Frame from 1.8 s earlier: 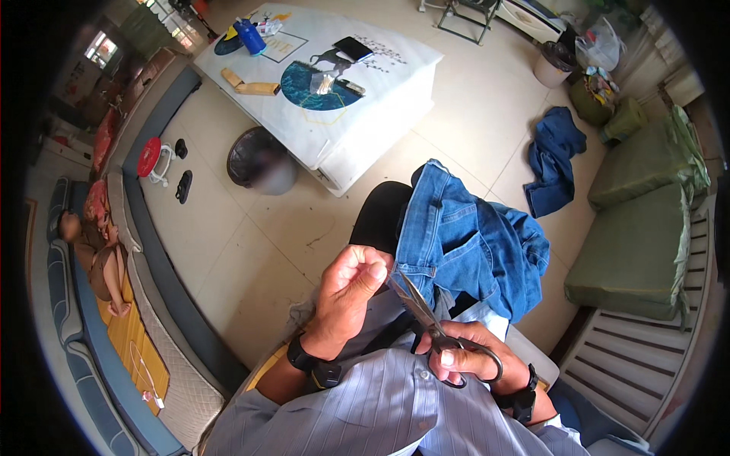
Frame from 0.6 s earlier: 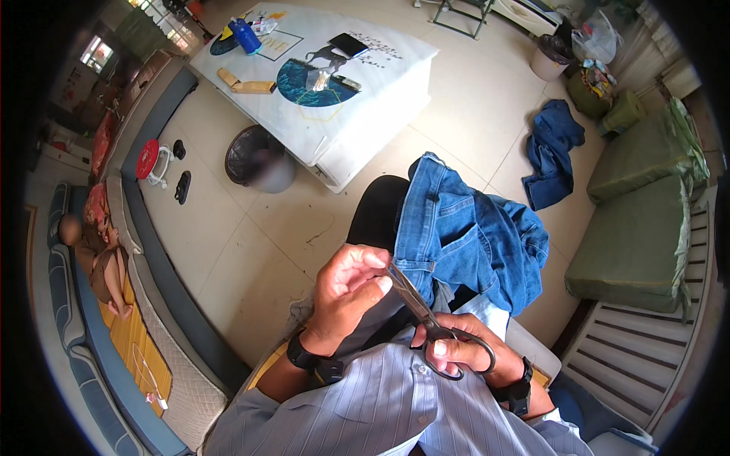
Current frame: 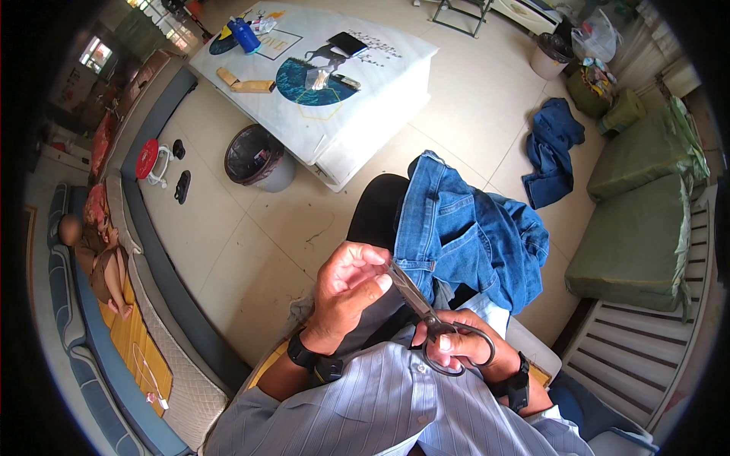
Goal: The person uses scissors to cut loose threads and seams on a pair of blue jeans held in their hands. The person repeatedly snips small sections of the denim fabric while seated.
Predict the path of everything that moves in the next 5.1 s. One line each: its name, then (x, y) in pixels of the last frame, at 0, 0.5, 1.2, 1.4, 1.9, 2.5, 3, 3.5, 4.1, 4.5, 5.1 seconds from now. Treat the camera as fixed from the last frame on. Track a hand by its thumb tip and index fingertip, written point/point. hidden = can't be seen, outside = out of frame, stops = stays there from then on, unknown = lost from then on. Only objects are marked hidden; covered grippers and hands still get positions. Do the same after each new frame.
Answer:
metal scissors: (433, 323) (434, 320) (461, 284) (475, 257) (433, 228) (429, 211) (421, 216) (448, 235) (440, 257) stops
blue jeans: (465, 238) (466, 238) (465, 238) (462, 235) (482, 220) (492, 222) (486, 220) (471, 216) stops
left hand: (386, 281)/(376, 259) (386, 278)/(377, 259) (387, 274)/(380, 253) (395, 264)/(390, 249) (413, 259)/(411, 242) (407, 256)/(406, 246) (397, 266)/(395, 260) (391, 246)/(396, 250) (401, 255)/(404, 242) stops
right hand: (439, 342)/(417, 343) (446, 336)/(418, 342) (444, 321)/(440, 301) (443, 292)/(454, 250) (432, 253)/(431, 220) (429, 245)/(417, 218) (403, 249)/(408, 230) (444, 266)/(440, 229) (457, 274)/(451, 243) stops

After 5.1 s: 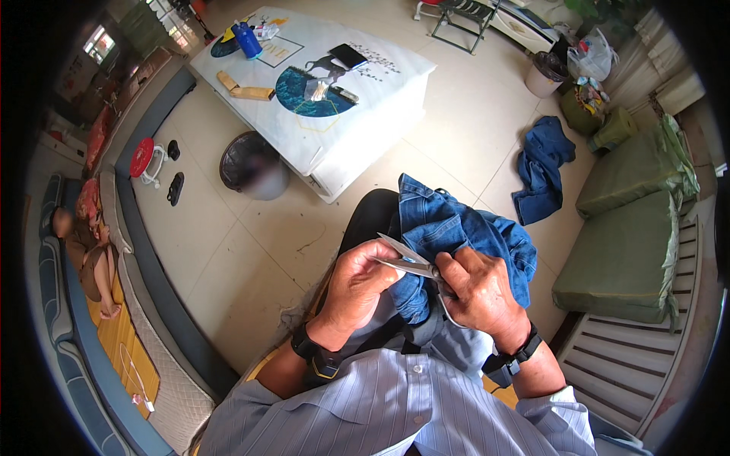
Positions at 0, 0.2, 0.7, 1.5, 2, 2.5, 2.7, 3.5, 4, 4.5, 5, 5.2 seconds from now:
metal scissors: (431, 271) (431, 273) (431, 273) (433, 267) (446, 228) (413, 246) (418, 279) (422, 279) (429, 272) (410, 253) (485, 198) (488, 195)
blue jeans: (461, 237) (460, 237) (461, 238) (456, 235) (444, 245) (460, 234) (455, 238) (458, 240) (457, 241) (460, 236) (447, 259) (444, 252)
left hand: (398, 270)/(399, 261) (397, 272)/(398, 263) (397, 273)/(396, 265) (384, 276)/(379, 269) (377, 279)/(375, 267) (381, 275)/(379, 263) (379, 276)/(377, 261) (379, 275)/(377, 262) (379, 272)/(380, 258) (386, 279)/(386, 264) (404, 281)/(406, 280) (391, 291)/(397, 284)
right hand: (447, 285)/(441, 262) (447, 288)/(441, 264) (448, 287)/(442, 264) (449, 277)/(441, 260) (429, 267)/(430, 229) (419, 273)/(413, 232) (440, 288)/(427, 260) (440, 284)/(436, 265) (437, 285)/(436, 267) (407, 287)/(401, 252) (470, 238)/(461, 204) (475, 238)/(462, 202)

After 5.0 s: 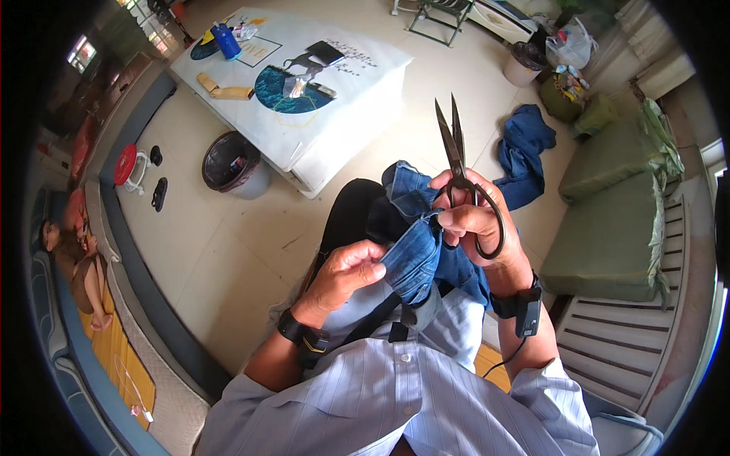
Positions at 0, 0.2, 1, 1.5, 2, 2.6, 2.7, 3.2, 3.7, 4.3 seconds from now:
metal scissors: (460, 179) (462, 176) (457, 266) (522, 223) (645, 211) (616, 177) (521, 197) (475, 213) (443, 226) (417, 235)
blue jeans: (427, 242) (423, 235) (435, 235) (461, 229) (559, 198) (530, 252) (462, 263) (418, 273) (413, 271) (431, 276)
left hand: (386, 266)/(388, 266) (374, 278)/(380, 271) (374, 269)/(377, 264) (432, 248)/(434, 233) (501, 245)/(511, 227) (465, 292)/(491, 252) (402, 277)/(421, 256) (373, 271)/(381, 258) (380, 269)/(379, 252) (393, 271)/(387, 253)
right hand: (447, 218)/(437, 187) (452, 219)/(438, 184) (431, 298)/(441, 258) (493, 255)/(498, 222) (627, 230)/(628, 189) (595, 197)/(586, 175) (513, 224)/(508, 205) (454, 239)/(459, 212) (425, 264)/(431, 227) (402, 269)/(408, 231)

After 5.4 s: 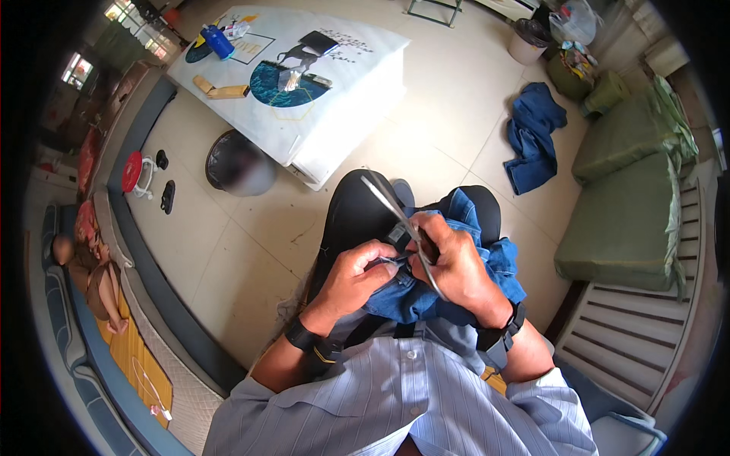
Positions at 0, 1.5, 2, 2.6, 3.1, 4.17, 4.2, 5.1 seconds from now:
metal scissors: (413, 233) (430, 235) (422, 239) (474, 253) (473, 296) stops
left hand: (391, 269)/(394, 258) (412, 272)/(414, 267) (411, 271)/(416, 265) (407, 269)/(415, 256) (405, 270)/(413, 256) (406, 275)/(413, 262) stops
right hand: (414, 259)/(412, 227) (420, 267)/(418, 236) (423, 264)/(414, 235) (470, 286)/(456, 268) (479, 317)/(467, 316) (483, 311)/(464, 315) (483, 311)/(464, 315) (486, 306)/(461, 313)

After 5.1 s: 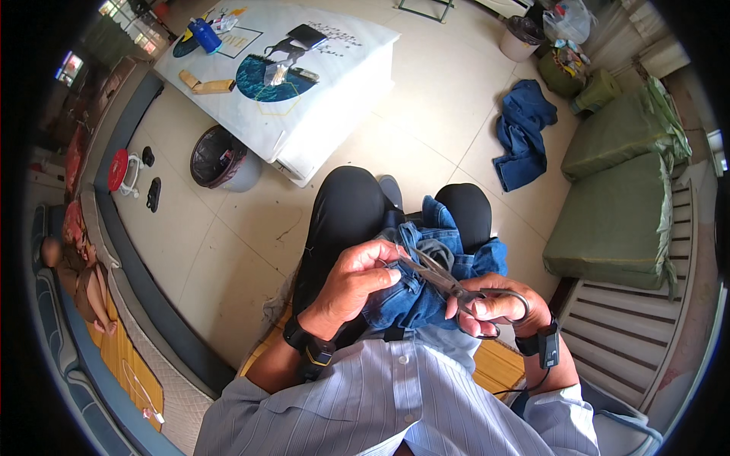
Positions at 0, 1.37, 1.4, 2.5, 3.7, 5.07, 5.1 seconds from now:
metal scissors: (461, 294) (427, 271) (427, 272) (429, 273) (430, 274) (380, 236) (376, 229)
blue jeans: (431, 275) (425, 270) (425, 270) (424, 270) (425, 270) (414, 296) (413, 295)
left hand: (395, 277)/(401, 263) (388, 269)/(393, 260) (388, 269)/(393, 260) (392, 268)/(395, 258) (395, 272)/(396, 264) (364, 273)/(363, 256) (363, 273)/(362, 254)
right hand: (477, 308)/(451, 314) (427, 301)/(442, 268) (427, 301)/(442, 269) (432, 298)/(445, 269) (436, 296)/(445, 271) (390, 255)/(382, 221) (388, 250)/(376, 215)

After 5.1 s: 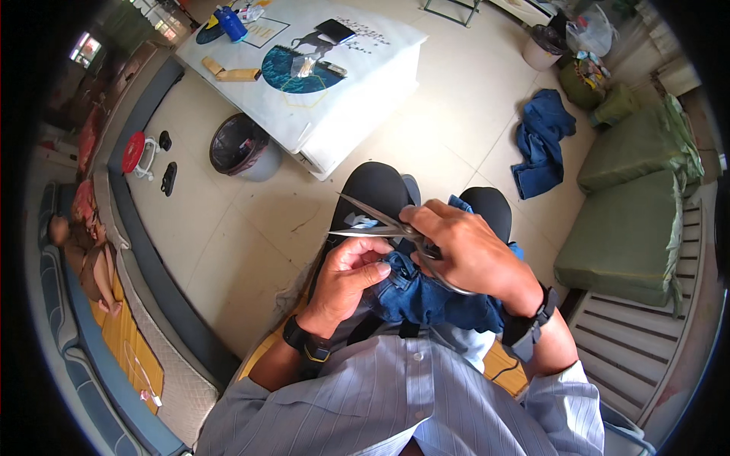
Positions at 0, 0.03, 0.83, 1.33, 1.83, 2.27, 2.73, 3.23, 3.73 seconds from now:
metal scissors: (408, 233) (404, 226) (403, 234) (417, 229) (411, 231) (409, 246) (412, 254) (413, 258) (437, 236)
blue jeans: (436, 294) (435, 293) (432, 288) (428, 290) (437, 287) (438, 272) (439, 274) (442, 275) (445, 286)
left hand: (388, 268)/(388, 251) (386, 268)/(387, 250) (376, 261)/(379, 244) (317, 248)/(314, 226) (384, 277)/(384, 269) (387, 270)/(385, 260) (391, 273)/(389, 262) (401, 270)/(401, 258) (403, 276)/(408, 259)
right hand: (417, 252)/(412, 218) (415, 247)/(405, 212) (404, 275)/(394, 243) (413, 271)/(404, 241) (412, 271)/(405, 247) (409, 281)/(410, 244) (409, 282)/(408, 245) (417, 288)/(413, 254) (425, 276)/(424, 241)

